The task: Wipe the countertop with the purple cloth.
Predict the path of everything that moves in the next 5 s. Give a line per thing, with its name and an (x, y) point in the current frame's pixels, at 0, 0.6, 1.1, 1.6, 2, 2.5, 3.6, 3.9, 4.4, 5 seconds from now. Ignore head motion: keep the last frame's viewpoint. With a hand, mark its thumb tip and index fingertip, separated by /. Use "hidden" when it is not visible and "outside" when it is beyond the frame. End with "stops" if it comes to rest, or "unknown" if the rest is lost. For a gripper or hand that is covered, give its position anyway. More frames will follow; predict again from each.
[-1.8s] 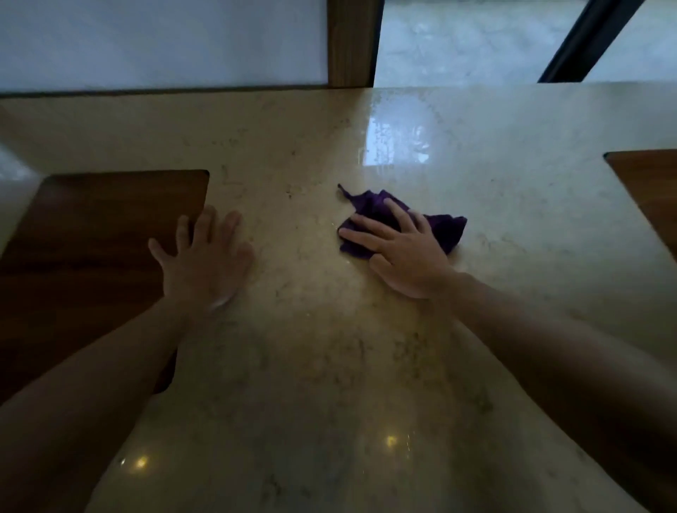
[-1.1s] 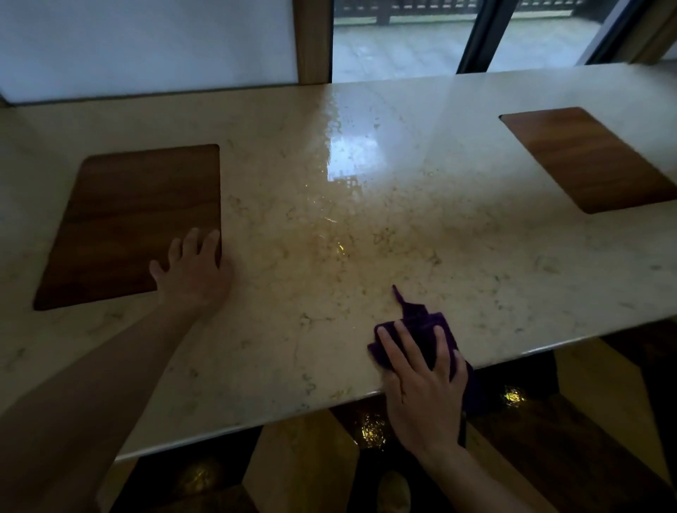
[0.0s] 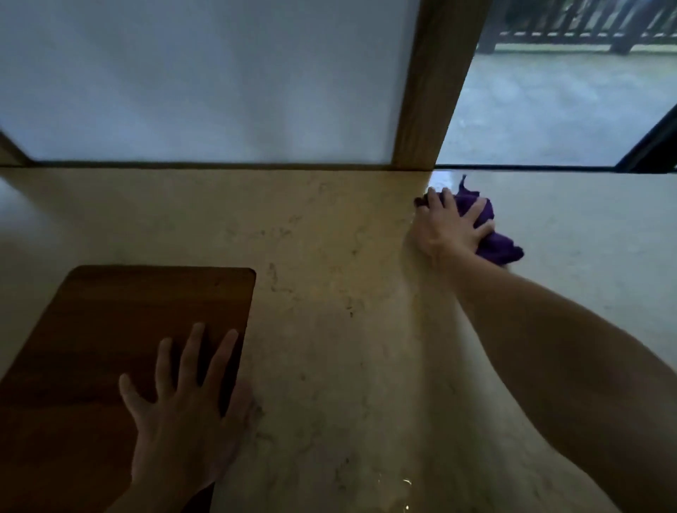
purple cloth: (470, 224) (421, 267) outside outside outside (430, 232) outside outside outside outside
left hand: (250, 385)/(224, 328) (243, 375)/(226, 329) outside/(223, 487) outside (184, 468)/(181, 406) (206, 419)/(201, 369) outside outside outside outside
right hand: (421, 211)/(428, 192) (381, 274)/(376, 244) outside outside outside (392, 218)/(423, 194) outside outside outside outside

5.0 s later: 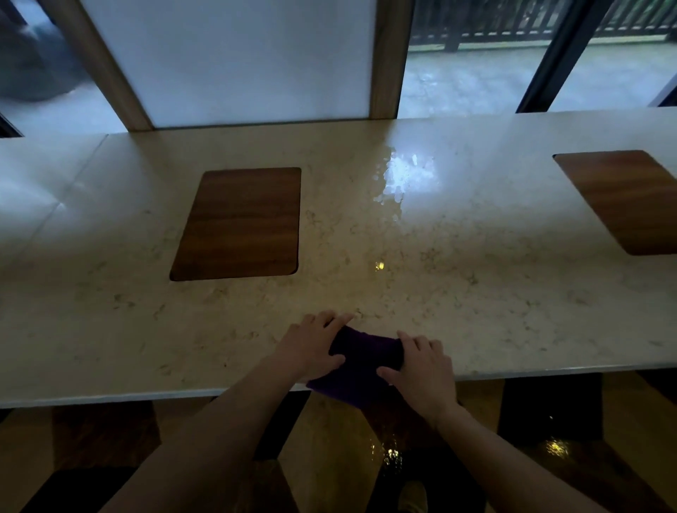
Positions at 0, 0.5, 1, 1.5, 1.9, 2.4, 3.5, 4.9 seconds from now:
purple cloth: (360, 365) (356, 379) (432, 327) outside outside outside outside outside
left hand: (345, 353)/(348, 314) (329, 376)/(333, 360) (402, 312)/(413, 298) outside outside outside outside outside
right hand: (377, 362)/(396, 330) (379, 383)/(383, 374) (483, 330)/(498, 310) outside outside outside outside outside

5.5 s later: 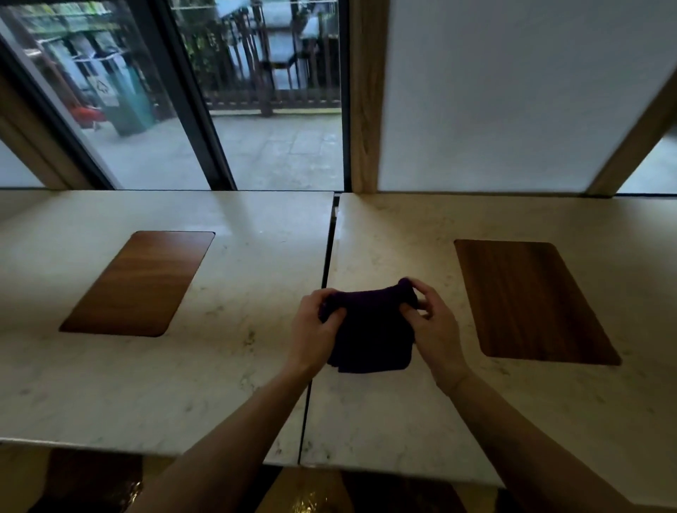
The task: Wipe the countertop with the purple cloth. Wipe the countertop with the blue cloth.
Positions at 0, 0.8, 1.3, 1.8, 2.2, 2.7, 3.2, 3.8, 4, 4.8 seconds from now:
purple cloth: (370, 328) (362, 411) stops
blue cloth: (369, 324) (369, 324) (369, 324) (369, 323) (369, 328) (355, 277) (271, 287) (233, 322) (242, 338) (261, 422)
left hand: (340, 307)/(339, 294) (336, 382)/(334, 364) (334, 306)/(330, 297) (349, 302)/(340, 285) (353, 311)/(350, 308) (331, 260)/(333, 254) (245, 264)/(250, 253) (210, 291)/(217, 278) (217, 306)/(225, 293) (237, 394)/(240, 374)
right hand: (403, 300)/(403, 279) (396, 384)/(399, 360) (397, 319)/(408, 305) (385, 305)/(405, 284) (380, 313)/(389, 307) (371, 262)/(369, 257) (298, 268)/(300, 257) (263, 301)/(272, 285) (269, 314)/(278, 300) (278, 412)/(293, 379)

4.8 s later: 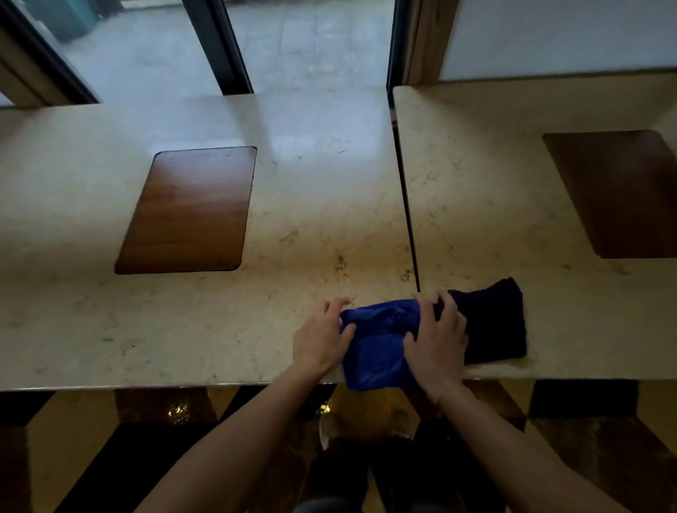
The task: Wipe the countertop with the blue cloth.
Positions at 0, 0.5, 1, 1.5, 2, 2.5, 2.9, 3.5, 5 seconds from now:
blue cloth: (383, 344) (386, 342) (381, 314) (380, 200) (370, 103) (344, 126) (339, 248) (312, 325) (282, 212)
left hand: (353, 319)/(347, 299) (290, 272)/(276, 248) (284, 210)/(273, 192) (284, 213)/(274, 195) (286, 214)/(274, 200) (285, 213)/(274, 194) (280, 215)/(273, 198) (222, 204)/(221, 180) (221, 204)/(221, 182)
right hand: (405, 333)/(415, 299) (342, 355)/(357, 313) (339, 303)/(361, 271) (344, 185)/(363, 168) (340, 96)/(354, 85) (315, 133)/(319, 113) (301, 257)/(311, 226) (273, 296)/(300, 273) (253, 216)/(251, 194)

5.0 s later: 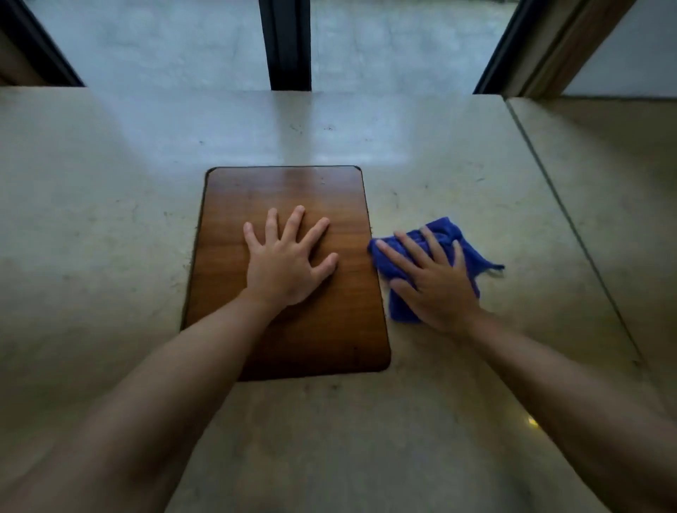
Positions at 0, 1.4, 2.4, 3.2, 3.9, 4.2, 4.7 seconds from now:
blue cloth: (425, 269) (373, 153) (341, 472) (291, 191) (253, 124) (244, 241) (215, 502)
left hand: (335, 257)/(323, 220) (181, 211)/(166, 183) (142, 266)/(136, 243) (101, 203)/(89, 176) (102, 202)/(88, 172) (99, 204)/(87, 179) (27, 278)/(37, 267)
right hand: (390, 277)/(380, 241) (344, 129)/(356, 112) (296, 452)/(314, 391) (261, 167)/(283, 146) (224, 129)/(216, 108) (209, 245)/(195, 215) (170, 486)/(180, 419)

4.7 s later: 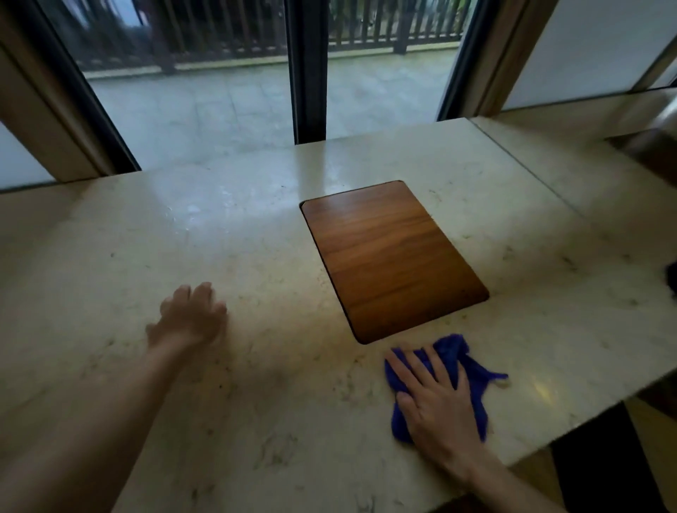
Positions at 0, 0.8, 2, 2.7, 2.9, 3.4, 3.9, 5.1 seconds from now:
blue cloth: (439, 390) (310, 189) (380, 466) (274, 288) (264, 218) (214, 179) (254, 404) (199, 222)
left hand: (218, 301)/(210, 296) (197, 261)/(180, 240) (172, 327)/(162, 301) (100, 292)/(87, 271) (99, 293)/(85, 269) (101, 294)/(84, 265) (100, 324)/(91, 303) (44, 323)/(38, 296)
right hand: (397, 400)/(387, 353) (281, 175)/(287, 161) (336, 483)/(326, 423) (238, 277)/(249, 254) (234, 209)/(241, 191) (189, 185)/(182, 174) (222, 421)/(207, 382) (167, 214)/(174, 196)

